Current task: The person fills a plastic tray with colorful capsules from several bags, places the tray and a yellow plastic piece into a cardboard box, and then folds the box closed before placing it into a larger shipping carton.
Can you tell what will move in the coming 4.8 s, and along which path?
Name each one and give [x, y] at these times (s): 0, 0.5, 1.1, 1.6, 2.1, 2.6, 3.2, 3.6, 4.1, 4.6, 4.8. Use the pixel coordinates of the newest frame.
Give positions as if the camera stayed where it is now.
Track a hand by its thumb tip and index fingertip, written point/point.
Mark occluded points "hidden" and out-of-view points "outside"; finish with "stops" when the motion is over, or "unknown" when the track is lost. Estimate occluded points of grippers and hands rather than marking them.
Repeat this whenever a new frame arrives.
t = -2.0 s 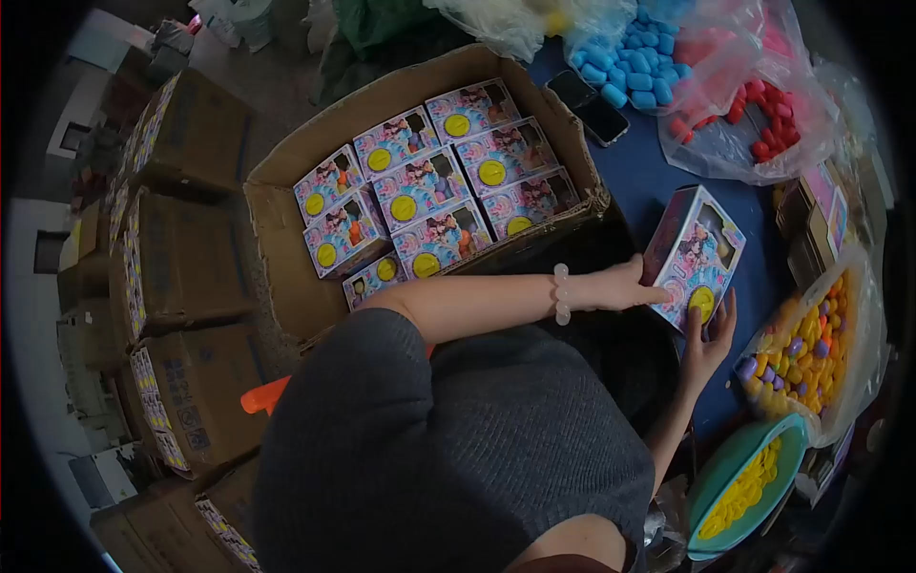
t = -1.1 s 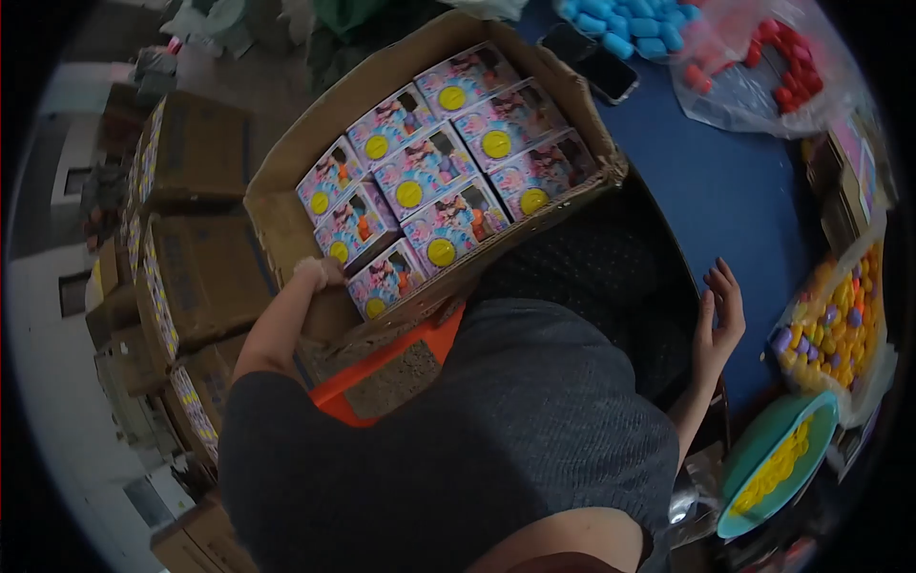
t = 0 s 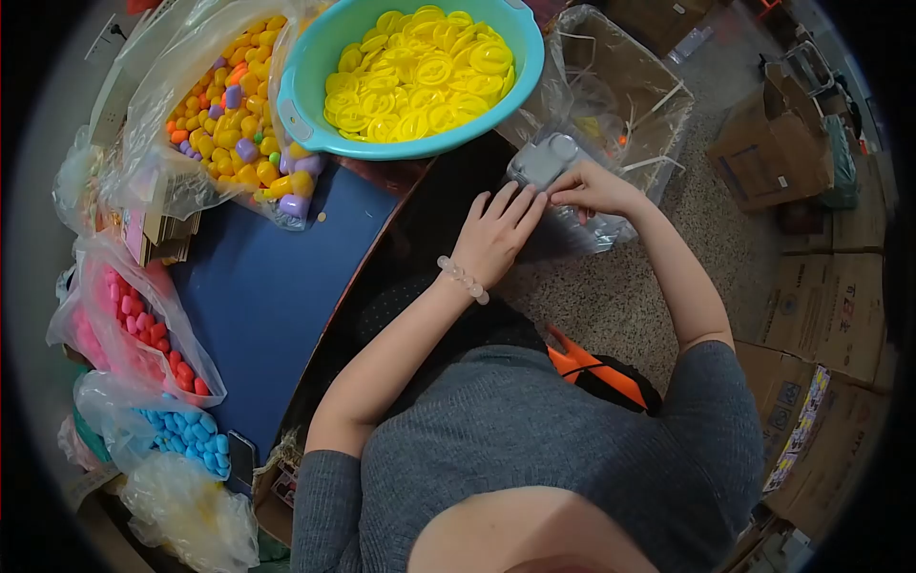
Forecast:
clear plastic tray: [565, 179] [573, 174] [577, 190] [282, 308] [256, 336] [256, 336] [256, 336] [256, 336] [260, 332] [267, 325] [269, 329]
pale yellow capsule: hidden hidden hidden hidden hidden hidden hidden [175, 450] [233, 358] [228, 348] [228, 348]
blue capsule: hidden hidden hidden hidden hidden hidden hidden [173, 435] [228, 339] [233, 334] [233, 334]
left hand: [516, 227]/[541, 195] [520, 226]/[537, 200] [534, 218]/[538, 203] [253, 361]/[243, 348] [179, 478]/[178, 484] [121, 417]/[120, 418] [147, 417]/[141, 416] [166, 439]/[171, 426] [241, 359]/[222, 351] [167, 342]/[156, 331] [162, 327]/[158, 326]
right hand: [553, 201]/[548, 203] [556, 197]/[562, 198] [616, 160]/[618, 180] [367, 321]/[376, 291] [326, 340]/[341, 350] [288, 243]/[310, 255] [263, 285]/[278, 289] [214, 380]/[193, 368] [236, 342]/[217, 338] [239, 339]/[218, 329] [197, 326]/[185, 316]

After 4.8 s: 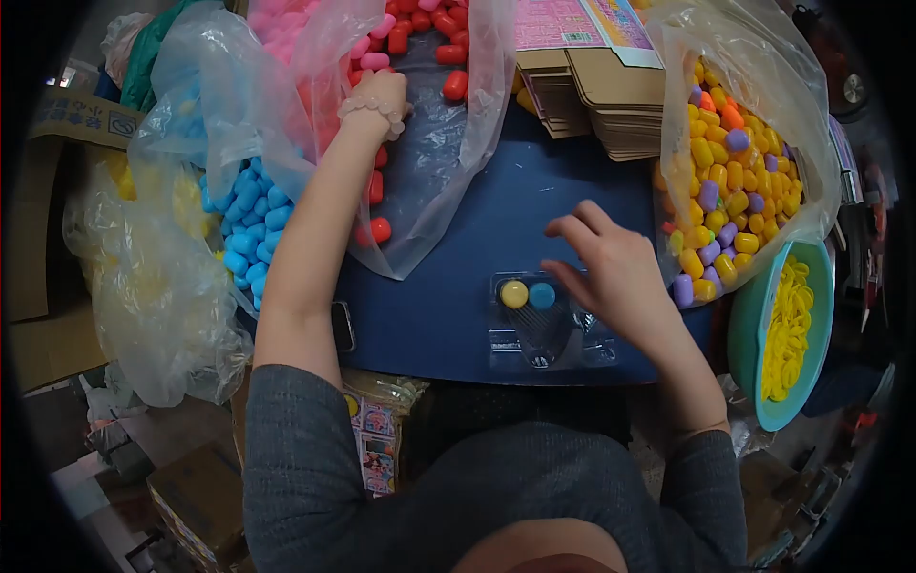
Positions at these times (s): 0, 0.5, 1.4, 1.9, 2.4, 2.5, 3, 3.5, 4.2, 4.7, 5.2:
red capsule: hidden [467, 333] [541, 344] stops
deep yellow capsule: hidden hidden hidden hidden hidden hidden [527, 259] [492, 317] [501, 321] stops
left hand: [396, 104]/[390, 94] [481, 345]/[468, 309] [548, 357]/[544, 328] [696, 256]/[709, 240] [694, 154]/[698, 136] [708, 147]/[710, 127] [548, 271]/[535, 233] [503, 337]/[490, 310] [144, 283]/[136, 272] [225, 270]/[203, 255] [168, 305]/[151, 305]
right hand: [555, 266]/[559, 237] [359, 59]/[361, 54] [615, 280]/[628, 265] [748, 141]/[747, 136] [732, 131]/[723, 113] [728, 118]/[720, 101] [714, 105]/[711, 86] [547, 334]/[526, 318] [613, 358]/[604, 352] [599, 356]/[591, 350] [624, 341]/[618, 333]

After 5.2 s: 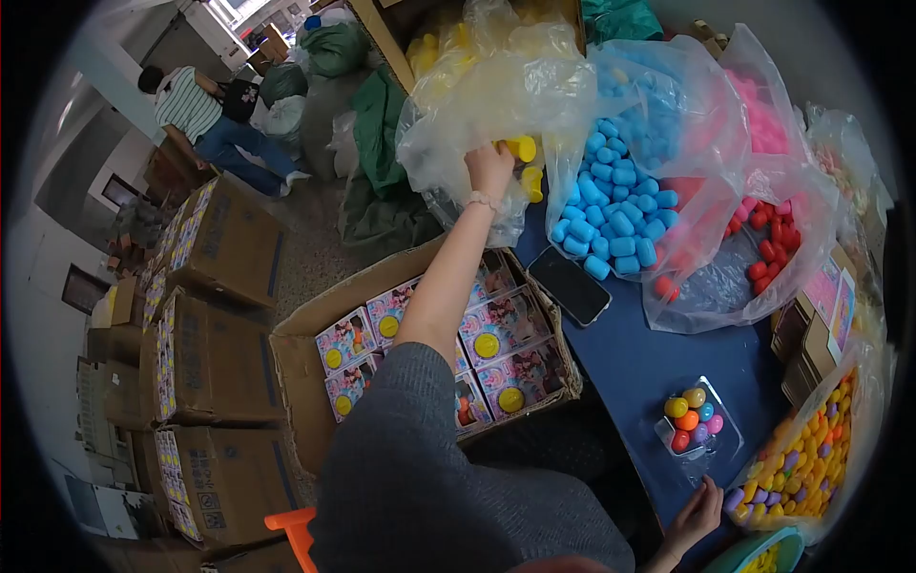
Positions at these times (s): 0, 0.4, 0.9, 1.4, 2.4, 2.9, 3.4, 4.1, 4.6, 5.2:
clear plastic tray: [698, 430] [698, 430] [698, 430] [698, 430] [698, 430] [698, 430] [698, 430] [698, 430] [698, 430] [706, 464]
pale yellow capsule: [694, 397] [694, 397] [694, 397] [694, 397] [694, 397] [694, 397] [694, 397] [694, 397] [694, 397] [713, 438]
blue capsule: [706, 411] [706, 411] [706, 411] [706, 411] [706, 411] [706, 411] [706, 411] [706, 411] [706, 411] [720, 454]
red capsule: [681, 441] [681, 441] [681, 441] [681, 441] [681, 441] [681, 441] [681, 441] [681, 441] [681, 441] [694, 478]
pink capsule: [716, 424] [716, 424] [716, 424] [716, 424] [716, 424] [716, 424] [716, 424] [716, 424] [719, 444] [723, 468]
deep yellow capsule: [676, 407] [676, 407] [676, 407] [676, 407] [676, 407] [676, 407] [676, 407] [676, 407] [676, 407] [695, 443]
orange capsule: [687, 420] [687, 420] [687, 420] [687, 420] [687, 420] [687, 420] [687, 420] [687, 420] [687, 420] [702, 457]
purple capsule: [700, 433] [700, 433] [700, 433] [700, 433] [700, 433] [700, 433] [700, 433] [700, 433] [700, 433] [711, 474]
yellow plastic cylinder: [520, 148] [674, 415] [725, 472] [721, 441] [723, 441] [724, 440] [724, 440] [724, 440] [724, 440] [714, 465]
printed folding toy box: [830, 301] [830, 301] [827, 299] [823, 297] [680, 566] [655, 562] [654, 555] [619, 389] [586, 359] [672, 393]
left hand: [498, 144]/[490, 126] [664, 397]/[685, 384] [737, 363]/[755, 339] [827, 296]/[840, 271] outside/[772, 558] [720, 530]/[732, 521] [695, 546]/[692, 540] [519, 367]/[538, 296] [627, 407]/[651, 366] [690, 444]/[725, 400]
right hand: [708, 484]/[708, 478] [653, 462]/[701, 420] [721, 490]/[749, 468] [720, 464]/[751, 432] outside/[739, 567] [695, 571]/[695, 564] [689, 567]/[691, 558] [626, 492]/[651, 471] [661, 472]/[711, 406] [686, 499]/[731, 455]

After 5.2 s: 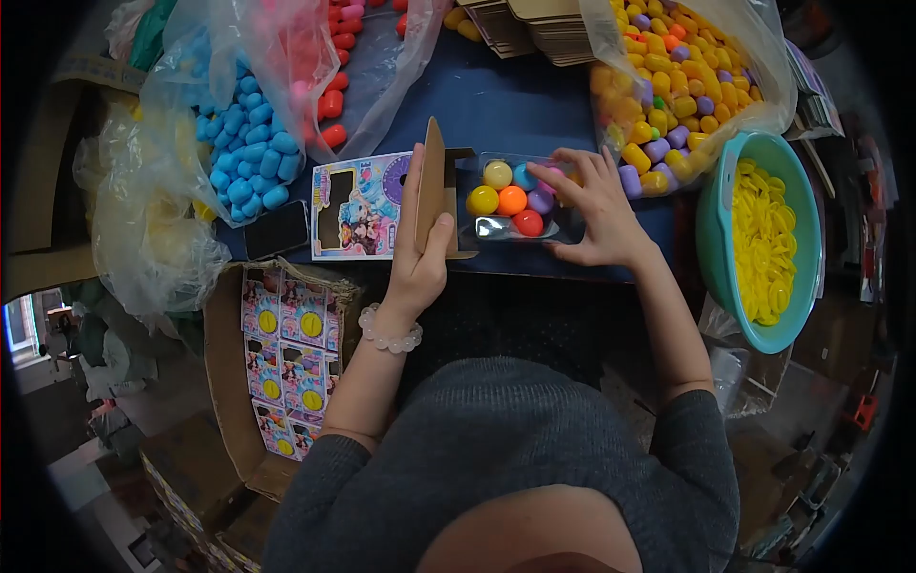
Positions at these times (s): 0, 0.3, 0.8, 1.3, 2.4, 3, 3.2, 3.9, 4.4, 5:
clear plastic tray: [527, 199] [547, 227] [577, 231] hidden hidden hidden hidden hidden hidden hidden
pale yellow capsule: [497, 175] [485, 184] [465, 199] [446, 215] hidden hidden hidden hidden hidden hidden
blue capsule: [525, 176] [534, 202] [498, 207] [463, 212] hidden hidden hidden hidden hidden hidden
red capsule: [528, 223] [534, 249] hidden hidden hidden hidden hidden hidden hidden hidden
pink capsule: [548, 182] [554, 209] [556, 208] hidden hidden hidden hidden hidden hidden hidden
orange capsule: [511, 201] [523, 226] [489, 232] [456, 238] hidden hidden hidden hidden hidden hidden
purple capsule: [541, 201] [549, 227] hidden hidden hidden hidden hidden hidden hidden hidden
yellow plastic cylinder: [550, 186] [563, 198] [582, 218] hidden hidden hidden hidden hidden hidden hidden
printed folding toy box: [375, 208] [447, 227] [481, 224] [496, 236] [511, 209] [493, 224] [487, 215] [505, 201] [487, 242] [489, 238]
yellow plastic dial: hidden hidden hidden hidden hidden [556, 214] [554, 205] [540, 157] [520, 226] [516, 212]
left hand: [446, 218]/[421, 148] [531, 258]/[506, 175] [568, 262]/[554, 188] [502, 307]/[539, 243] [486, 278]/[543, 219] [484, 278]/[529, 233] [481, 272]/[521, 225] [487, 231]/[499, 175] [515, 226]/[522, 183] [518, 229]/[519, 193]
right hand: [555, 244]/[532, 166] [547, 275]/[542, 187] [598, 213]/[608, 192] [616, 205]/[583, 194] [760, 224]/[767, 211] [578, 214]/[574, 201] [568, 203]/[567, 191] [537, 152]/[533, 149] [529, 238]/[528, 221] [524, 225]/[532, 201]

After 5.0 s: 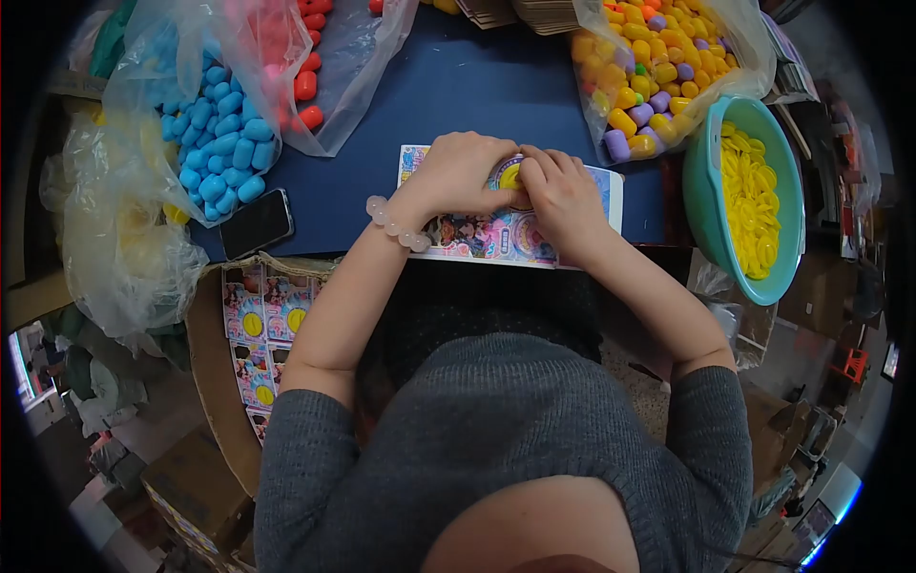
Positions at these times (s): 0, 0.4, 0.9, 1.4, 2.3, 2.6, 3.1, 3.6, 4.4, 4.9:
printed folding toy box: [487, 208] [484, 207] [485, 205] [510, 165] [529, 208] [535, 226] [455, 191] [465, 193] [235, 380] [242, 308]
yellow plastic dial: [512, 179] [519, 188] [518, 186] hidden hidden [539, 178] [501, 203] [503, 210] [205, 368] [232, 284]
left hand: [516, 196]/[513, 160] [520, 197]/[513, 157] [512, 237]/[523, 148] [468, 236]/[493, 154] [510, 280]/[518, 196] [512, 289]/[528, 213] [444, 261]/[395, 210] [398, 199]/[374, 197] [245, 411]/[247, 393] [242, 346]/[246, 350]
right hand: [521, 192]/[528, 168] [529, 194]/[527, 161] [528, 186]/[535, 171] [622, 161]/[591, 93] [590, 248]/[574, 198] [578, 265]/[555, 242] [527, 215]/[525, 168] [501, 214]/[499, 171] [436, 301]/[413, 262] [497, 282]/[483, 248]

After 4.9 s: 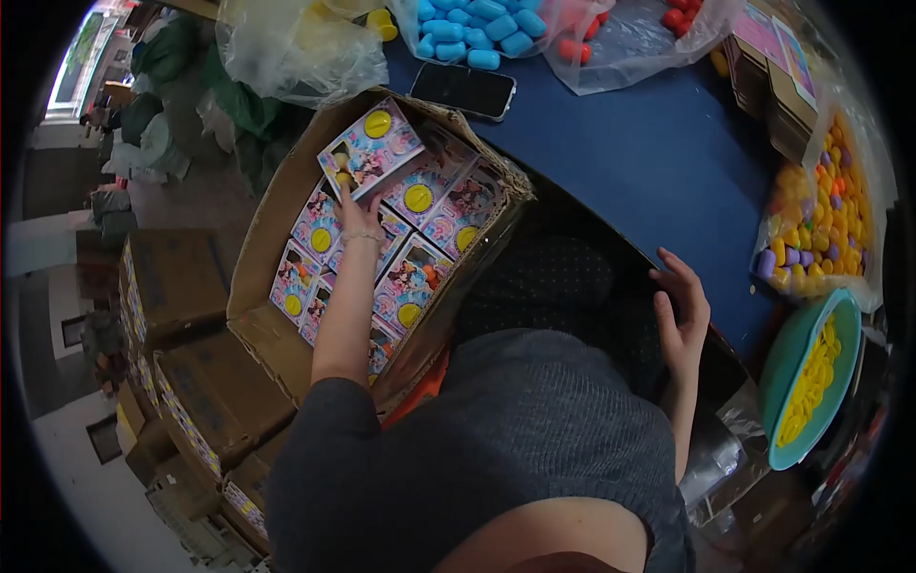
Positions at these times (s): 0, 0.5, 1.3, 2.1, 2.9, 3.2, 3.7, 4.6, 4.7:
yellow plastic dial: [378, 123] [358, 120] hidden [398, 135] hidden hidden hidden hidden hidden
clear plastic tray: hidden hidden [708, 479] [743, 567] [687, 209] stops
left hand: [341, 182]/[337, 189] [343, 175]/[338, 192] [719, 378]/[734, 380] [713, 443]/[725, 451] outside outside outside [664, 133]/[679, 104] [675, 144]/[691, 116]
right hand: [659, 293]/[667, 259] [666, 306]/[677, 275] [706, 466]/[701, 467] [737, 570]/[737, 561] [701, 307]/[690, 305] [774, 284]/[769, 279] [772, 74]/[767, 58] outside [713, 13]/outside

